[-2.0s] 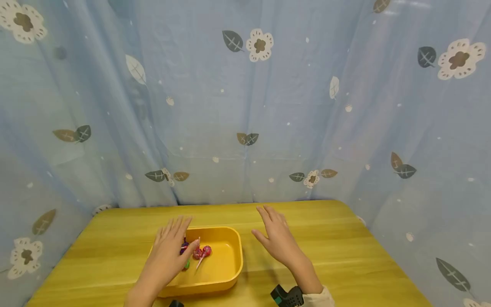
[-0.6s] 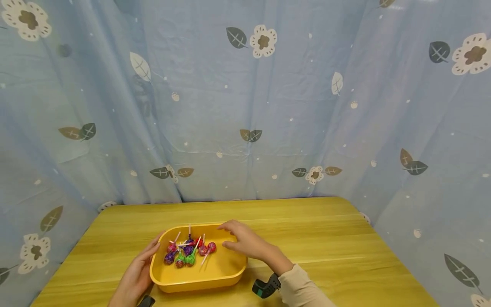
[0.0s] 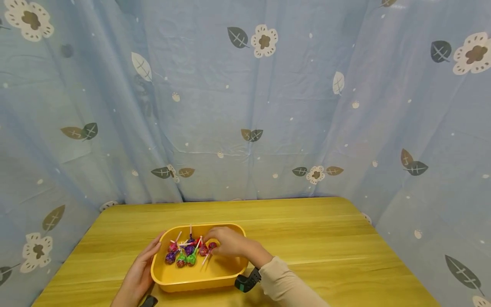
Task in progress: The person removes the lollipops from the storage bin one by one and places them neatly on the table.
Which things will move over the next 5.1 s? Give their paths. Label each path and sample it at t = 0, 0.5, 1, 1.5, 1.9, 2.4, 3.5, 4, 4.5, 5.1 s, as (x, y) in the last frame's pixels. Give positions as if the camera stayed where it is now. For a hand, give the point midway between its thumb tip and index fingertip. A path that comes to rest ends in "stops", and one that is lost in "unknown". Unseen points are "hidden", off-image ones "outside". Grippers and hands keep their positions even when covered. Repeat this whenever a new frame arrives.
pink lollipop: (212, 247) (212, 249) (212, 247) (218, 241) (225, 235) (235, 230) (254, 222) (258, 224) (262, 232) (264, 235)
right hand: (204, 248) (208, 253) (207, 251) (212, 244) (219, 238) (228, 232) (248, 224) (254, 226) (258, 231) (259, 234)

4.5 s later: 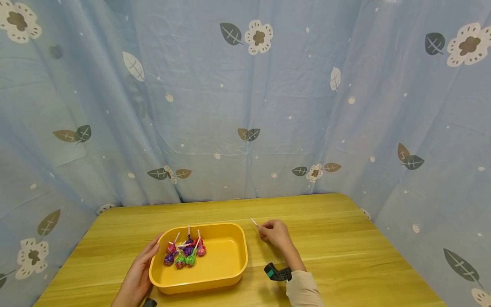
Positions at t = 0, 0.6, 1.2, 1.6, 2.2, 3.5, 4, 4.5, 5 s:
right hand: (257, 230) (258, 232) (259, 230) (261, 228) (258, 222) (211, 233) (200, 239) (197, 248) (197, 248)

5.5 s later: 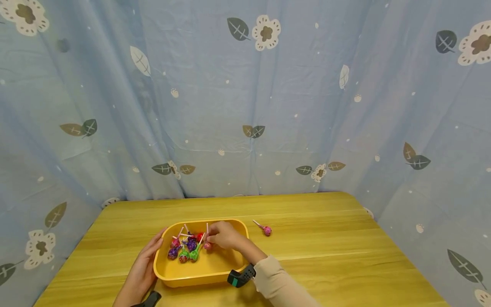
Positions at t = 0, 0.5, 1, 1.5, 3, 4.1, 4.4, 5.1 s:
pink lollipop: (208, 245) (219, 238) (230, 232) (240, 223) (276, 222) (272, 226) stops
right hand: (204, 241) (212, 235) (224, 225) (235, 219) (271, 217) (268, 225) stops

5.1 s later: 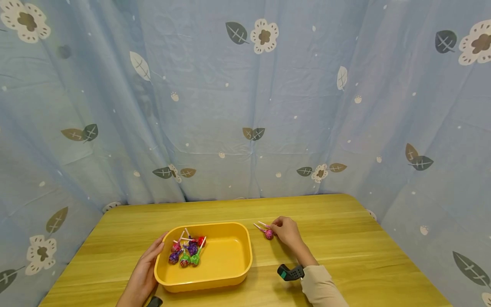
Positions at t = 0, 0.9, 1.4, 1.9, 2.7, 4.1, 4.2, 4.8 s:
right hand: (269, 227) (264, 221) (250, 221) (238, 223) (218, 236) (198, 253) (197, 254) (194, 257)

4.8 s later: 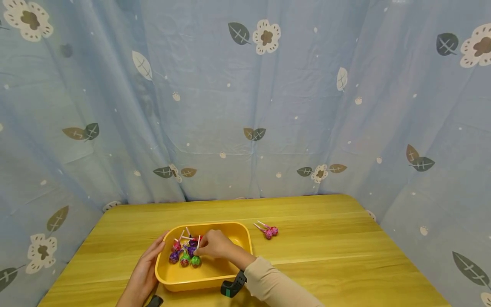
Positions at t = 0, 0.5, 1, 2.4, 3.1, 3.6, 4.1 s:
green lollipop: (196, 259) (196, 261) (198, 256) (218, 234) (240, 222) (257, 218) (271, 219)
right hand: (194, 256) (193, 263) (193, 257) (215, 233) (236, 221) (255, 216) (269, 218)

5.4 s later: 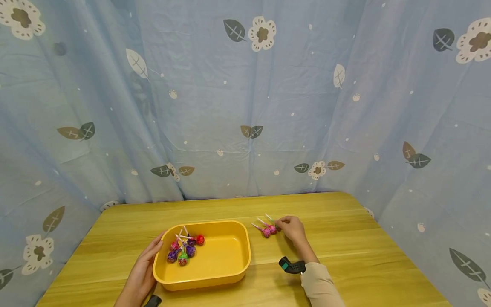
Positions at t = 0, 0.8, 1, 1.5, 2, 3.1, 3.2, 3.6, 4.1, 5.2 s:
right hand: (275, 223) (273, 225) (274, 225) (276, 221) (256, 216) (214, 219) (211, 220) (200, 227) (194, 235) (195, 246)

